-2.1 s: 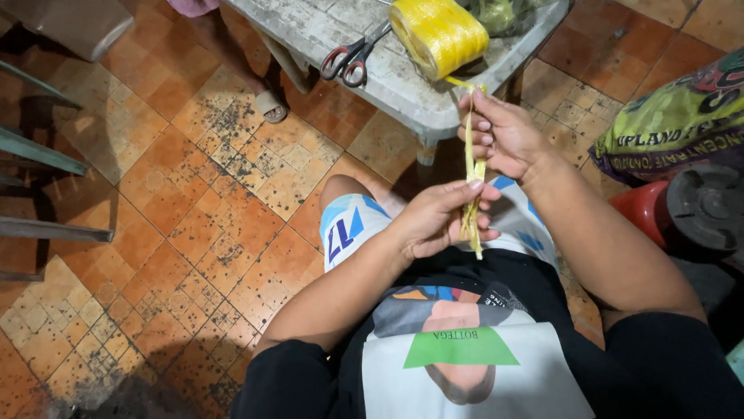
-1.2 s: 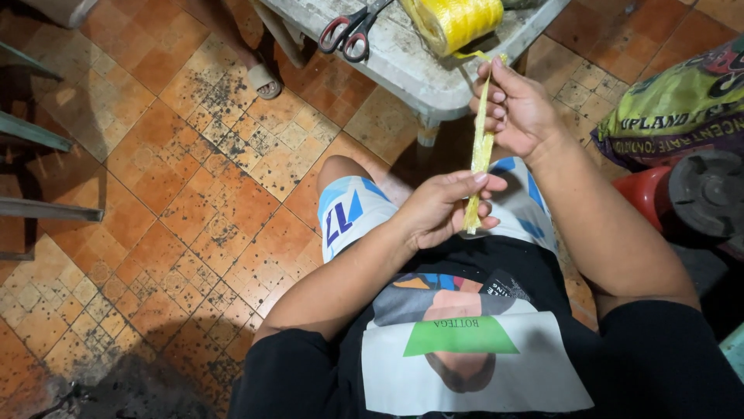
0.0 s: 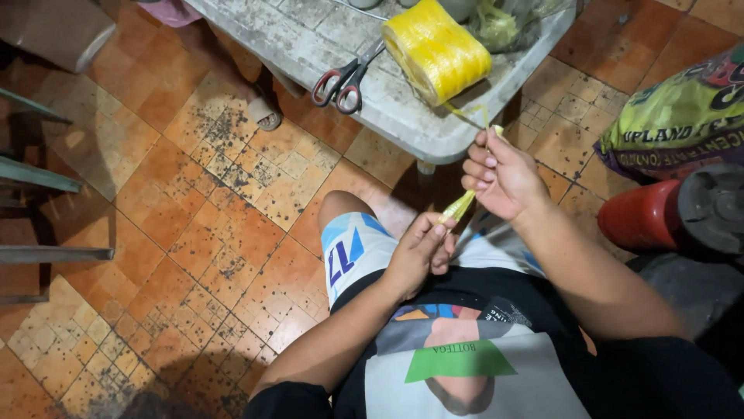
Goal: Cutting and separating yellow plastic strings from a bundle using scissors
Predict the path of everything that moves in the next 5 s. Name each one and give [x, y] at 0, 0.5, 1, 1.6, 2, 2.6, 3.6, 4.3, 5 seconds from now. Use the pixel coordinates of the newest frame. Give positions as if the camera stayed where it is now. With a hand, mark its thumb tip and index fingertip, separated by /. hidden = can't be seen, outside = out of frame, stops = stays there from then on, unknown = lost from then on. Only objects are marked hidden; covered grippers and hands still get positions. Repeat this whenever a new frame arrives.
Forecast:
red and black scissors: [352, 76] [352, 76] [357, 64] [369, 187] [434, 199] [461, 169] [361, 52] [347, 56] [347, 56]
bunch of yellow plastic strings: [468, 196] [483, 198] [510, 196] [516, 203] [507, 177] [501, 165] [560, 185] [494, 149] [453, 173]
left hand: [442, 226]/[453, 221] [434, 236]/[450, 221] [361, 83]/[357, 70] [366, 183]/[368, 167] [433, 231]/[439, 210] [440, 198]/[458, 168] [341, 76]/[338, 57] [438, 175]/[448, 169] [411, 133]/[413, 133]
right hand: [489, 128]/[480, 140] [503, 124]/[494, 134] [508, 140]/[492, 149] [508, 149]/[491, 156] [498, 154]/[482, 160] [495, 161]/[494, 168] [612, 118]/[589, 113] [574, 94]/[561, 78] [468, 122]/[444, 122]

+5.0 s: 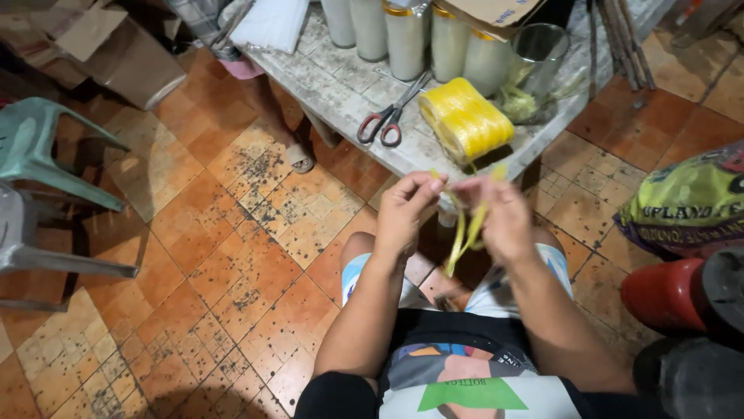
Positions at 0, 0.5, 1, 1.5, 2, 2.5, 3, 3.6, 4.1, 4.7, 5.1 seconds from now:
bunch of yellow plastic strings: [474, 219] [466, 233] [477, 235] [479, 228] [523, 206] [506, 221] [484, 229] [487, 230] [484, 228] [483, 229] [530, 209]
left hand: [439, 181]/[441, 181] [456, 202]/[450, 196] [476, 215]/[469, 184] [474, 213]/[467, 183] [461, 223]/[463, 202] [441, 198]/[438, 199] [468, 221]/[461, 218] [477, 219]/[472, 201] [462, 200]/[464, 193] [465, 202]/[468, 196] [420, 223]/[425, 215]
right hand: [490, 176]/[469, 174] [444, 215]/[455, 203] [470, 194]/[477, 194] [469, 195]/[480, 169] [534, 167]/[547, 154] [517, 174]/[529, 164] [464, 205]/[478, 177] [468, 199]/[480, 174] [475, 191]/[489, 169] [471, 194]/[486, 165] [543, 164]/[567, 143]

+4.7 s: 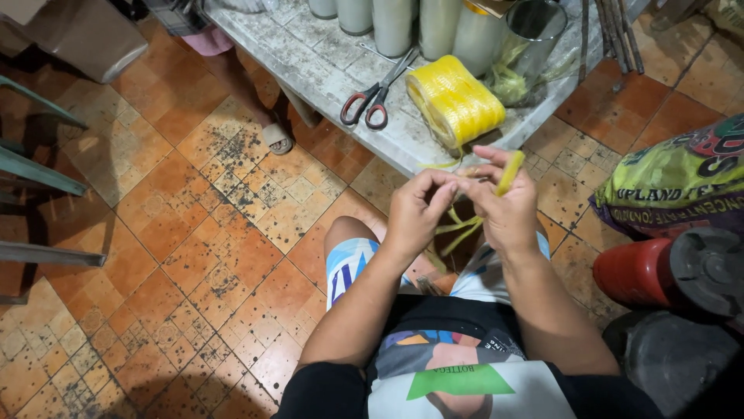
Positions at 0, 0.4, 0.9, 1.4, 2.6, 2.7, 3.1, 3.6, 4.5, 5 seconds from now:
bunch of yellow plastic strings: [477, 214] [524, 193] [476, 211] [472, 214] [592, 188] [552, 194] [466, 221] [463, 220] [448, 212] [450, 214]
left hand: [459, 186]/[461, 180] [410, 208]/[415, 199] [467, 199]/[460, 157] [473, 202]/[464, 169] [240, 165]/[242, 165] [308, 165]/[306, 164] [452, 179]/[452, 167] [453, 191]/[439, 148] [454, 169]/[451, 163] [446, 162]/[444, 154]
right hand: [465, 177]/[481, 147] [539, 147]/[563, 125] [459, 179]/[478, 143] [460, 181]/[477, 149] [632, 134]/[645, 135] [562, 143]/[579, 138] [457, 168]/[457, 163] [448, 171]/[446, 174] [453, 180]/[441, 189] [449, 178]/[444, 183]

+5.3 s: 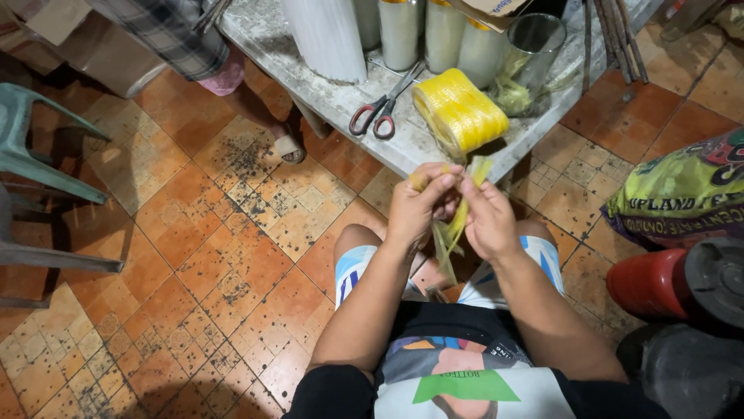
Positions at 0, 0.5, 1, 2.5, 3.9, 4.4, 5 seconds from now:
bunch of yellow plastic strings: [456, 218] [467, 208] [485, 196] [494, 196] [453, 221] [439, 215] [491, 191]
left hand: [452, 172]/[456, 166] [463, 189]/[450, 171] [475, 202]/[468, 183] [295, 172]/[299, 176] [424, 186]/[425, 180] [392, 171]/[390, 173] [426, 177]/[424, 182]
right hand: [465, 178]/[453, 180] [471, 184]/[472, 177] [477, 178]/[493, 160] [540, 152]/[540, 159] [442, 199]/[442, 197] [454, 227]/[458, 220] [538, 187]/[536, 186]

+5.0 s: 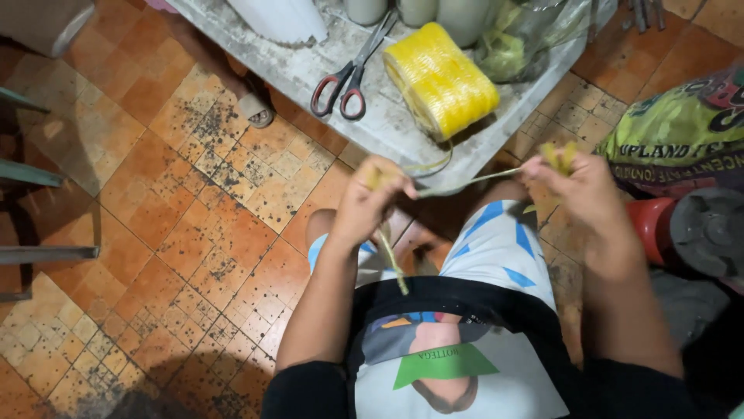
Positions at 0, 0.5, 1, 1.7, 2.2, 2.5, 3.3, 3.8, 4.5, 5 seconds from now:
bunch of yellow plastic strings: [477, 180] [548, 46] [531, 17] [530, 166] [401, 175] [345, 97] [294, 45] [311, 88] [290, 106] [244, 74]
left hand: [401, 174]/[399, 179] [490, 39]/outside [491, 35]/[505, 15] [469, 93]/[487, 104] [383, 135]/[382, 133] [344, 79]/[332, 53] [295, 15]/[290, 6] [305, 95]/[300, 69] [277, 78]/[271, 59] [248, 86]/[244, 82]
right hand: [529, 168]/[527, 166] [545, 63]/[555, 64] [530, 39]/[528, 30] [558, 109]/[532, 115] [445, 129]/[416, 133] [358, 92]/[364, 74] [312, 2]/outside [308, 68]/[320, 75] [313, 103]/[332, 119] [235, 55]/[250, 52]

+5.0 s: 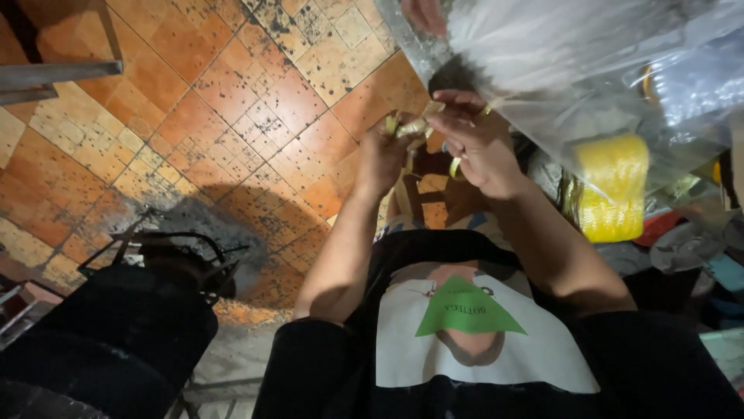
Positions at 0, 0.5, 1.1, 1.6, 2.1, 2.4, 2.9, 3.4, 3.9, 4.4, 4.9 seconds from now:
bunch of yellow plastic strings: [424, 126] [421, 139] [411, 67] [409, 78] [389, 97] [406, 60] [445, 153] [463, 195] [443, 229] [459, 258] [466, 207]
left hand: [422, 132]/[418, 124] [426, 128]/[416, 119] [399, 71]/[402, 48] [399, 48]/[402, 38] [312, 71]/[313, 73] [121, 165]/[155, 155] [456, 204]/[423, 63] [461, 158]/[472, 150] [465, 225]/[456, 210] [491, 240]/[497, 207] [490, 211]/[492, 176]
right hand: [429, 119]/[437, 98] [427, 116]/[438, 107] [417, 39]/[425, 37] [422, 37]/[424, 28] [444, 22]/[444, 29] [439, 25]/[437, 28] [431, 136]/[438, 117] [522, 190]/[493, 170] [534, 238]/[537, 220] [472, 255]/[488, 237] [498, 197]/[526, 169]

